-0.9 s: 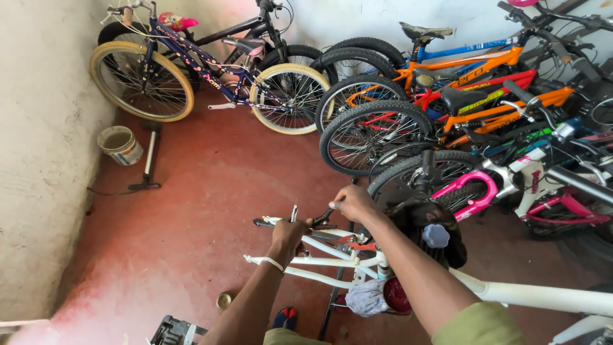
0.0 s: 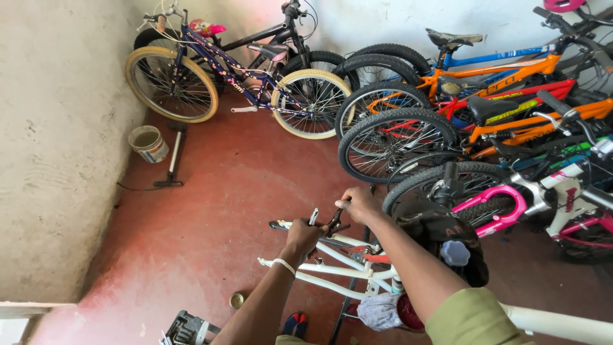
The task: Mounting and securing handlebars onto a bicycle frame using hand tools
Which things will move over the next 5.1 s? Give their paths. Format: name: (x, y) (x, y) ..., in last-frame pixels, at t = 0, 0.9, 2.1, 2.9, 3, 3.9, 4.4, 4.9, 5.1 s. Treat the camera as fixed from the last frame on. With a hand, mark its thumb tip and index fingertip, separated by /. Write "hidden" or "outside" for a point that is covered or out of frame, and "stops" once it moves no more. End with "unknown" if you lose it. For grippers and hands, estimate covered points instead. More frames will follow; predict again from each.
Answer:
black V-brake arm with silver cable bracket: (313, 218) (306, 222) (306, 231) (356, 221) (375, 231) (384, 242) (382, 244) (344, 245) (340, 237)
left hand: (325, 228)/(322, 229) (324, 231)/(319, 235) (320, 239)/(316, 241) (385, 229)/(372, 234) (409, 242)/(397, 238) (408, 249)/(409, 244) (406, 250)/(407, 245) (347, 215)/(361, 216) (332, 211)/(348, 212)
right hand: (336, 202)/(342, 204) (345, 215)/(352, 218) (343, 199)/(352, 202) (443, 261)/(454, 247) (438, 254)/(447, 241) (442, 225)/(450, 230) (434, 229)/(448, 227) (438, 232)/(465, 244) (446, 247)/(460, 245)

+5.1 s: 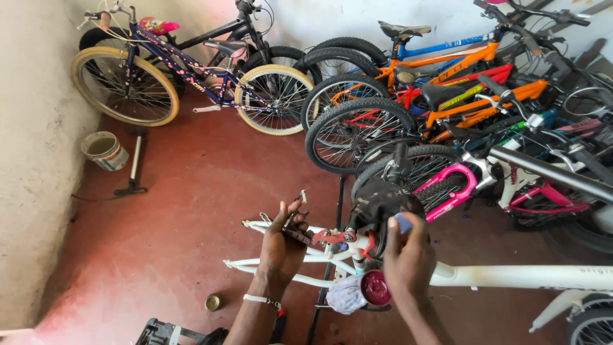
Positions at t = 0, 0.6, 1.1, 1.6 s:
black V-brake arm with silver cable bracket: (291, 228) (271, 221) (281, 221) (279, 245)
left hand: (282, 204)/(297, 203) (275, 232)/(284, 208) (282, 227)/(284, 213) (276, 235)/(279, 230)
right hand: (388, 224)/(400, 220) (294, 236)/(297, 230) (289, 217)/(300, 223) (295, 234)/(299, 249)

